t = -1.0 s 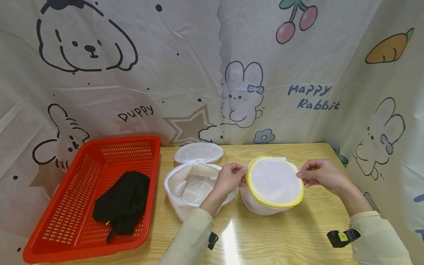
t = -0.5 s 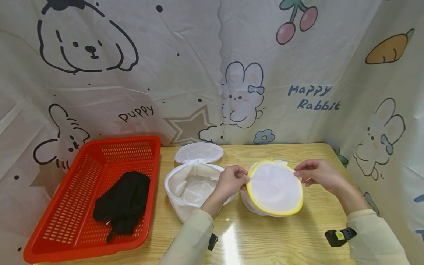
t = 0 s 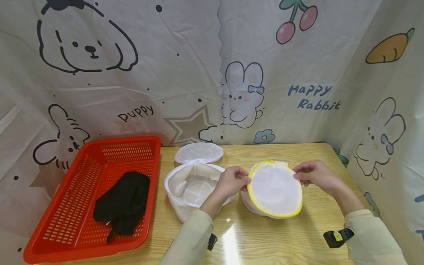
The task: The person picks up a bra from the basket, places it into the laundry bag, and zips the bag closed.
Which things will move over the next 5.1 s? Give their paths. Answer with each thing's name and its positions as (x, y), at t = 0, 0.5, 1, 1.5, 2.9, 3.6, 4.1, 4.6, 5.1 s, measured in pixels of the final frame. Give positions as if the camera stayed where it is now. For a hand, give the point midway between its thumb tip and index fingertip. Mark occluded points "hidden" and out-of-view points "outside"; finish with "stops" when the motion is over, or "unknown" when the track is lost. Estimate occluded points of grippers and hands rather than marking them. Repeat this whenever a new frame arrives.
yellow-rimmed mesh laundry bag: (273, 189) (273, 193) (274, 200) (275, 206) (275, 202) (275, 203) (275, 204) (273, 197) (270, 198)
left hand: (244, 176) (247, 165) (254, 166) (254, 172) (244, 170) (249, 169) (248, 170) (237, 169) (237, 169)
right hand: (285, 172) (283, 172) (281, 175) (279, 177) (283, 179) (274, 173) (277, 172) (290, 175) (286, 178)

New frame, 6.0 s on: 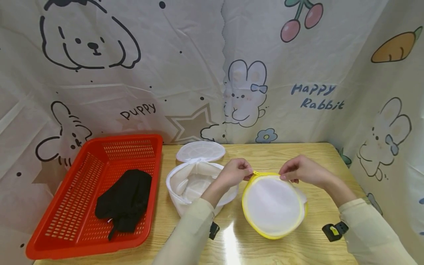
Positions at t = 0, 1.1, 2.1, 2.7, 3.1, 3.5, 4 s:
yellow-rimmed mesh laundry bag: (274, 205) (276, 198) (272, 201) (273, 202) (275, 199) (276, 196) (276, 195)
right hand: (273, 175) (285, 173) (272, 174) (272, 173) (279, 169) (284, 169) (285, 170)

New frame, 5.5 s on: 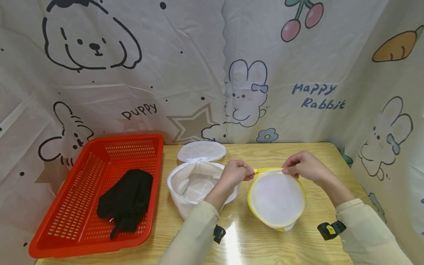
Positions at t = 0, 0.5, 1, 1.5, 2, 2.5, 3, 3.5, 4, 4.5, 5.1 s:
right hand: (276, 169) (283, 169) (288, 170) (281, 167) (273, 166) (276, 166) (288, 167) (287, 170) (284, 167) (275, 167) (278, 169)

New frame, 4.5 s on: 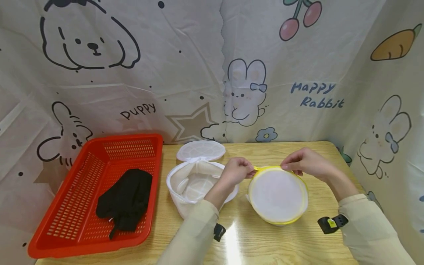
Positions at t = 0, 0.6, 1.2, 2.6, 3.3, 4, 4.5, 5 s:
yellow-rimmed mesh laundry bag: (278, 195) (278, 196) (278, 196) (278, 193) (275, 195) (277, 193) (277, 187) (278, 182)
right hand: (274, 166) (277, 168) (281, 164) (274, 164) (275, 164) (280, 162) (289, 163) (297, 165)

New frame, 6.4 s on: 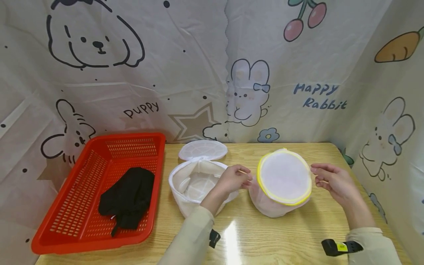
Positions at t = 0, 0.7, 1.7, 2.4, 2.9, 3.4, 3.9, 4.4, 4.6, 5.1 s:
left hand: (245, 173) (223, 161) (181, 160) (151, 162) (133, 164) (124, 166) (116, 168) (121, 168) (126, 168) (133, 168)
right hand: (304, 166) (290, 157) (251, 167) (233, 164) (229, 166) (229, 172) (231, 181) (231, 184) (230, 185) (229, 187)

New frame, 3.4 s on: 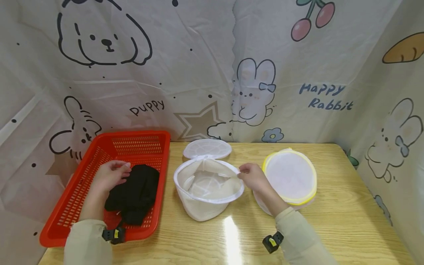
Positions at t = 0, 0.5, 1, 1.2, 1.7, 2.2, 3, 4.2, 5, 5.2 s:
black bra: (134, 194) (134, 194) (134, 194) (134, 194) (134, 194) (138, 192) (141, 192) (130, 198) (122, 200) (121, 199)
left hand: (130, 163) (123, 165) (127, 165) (132, 165) (138, 165) (140, 166) (147, 166) (128, 175) (115, 175) (112, 174)
right hand: (233, 171) (236, 180) (235, 183) (234, 184) (233, 186) (231, 186) (229, 187) (229, 187) (230, 183) (230, 183)

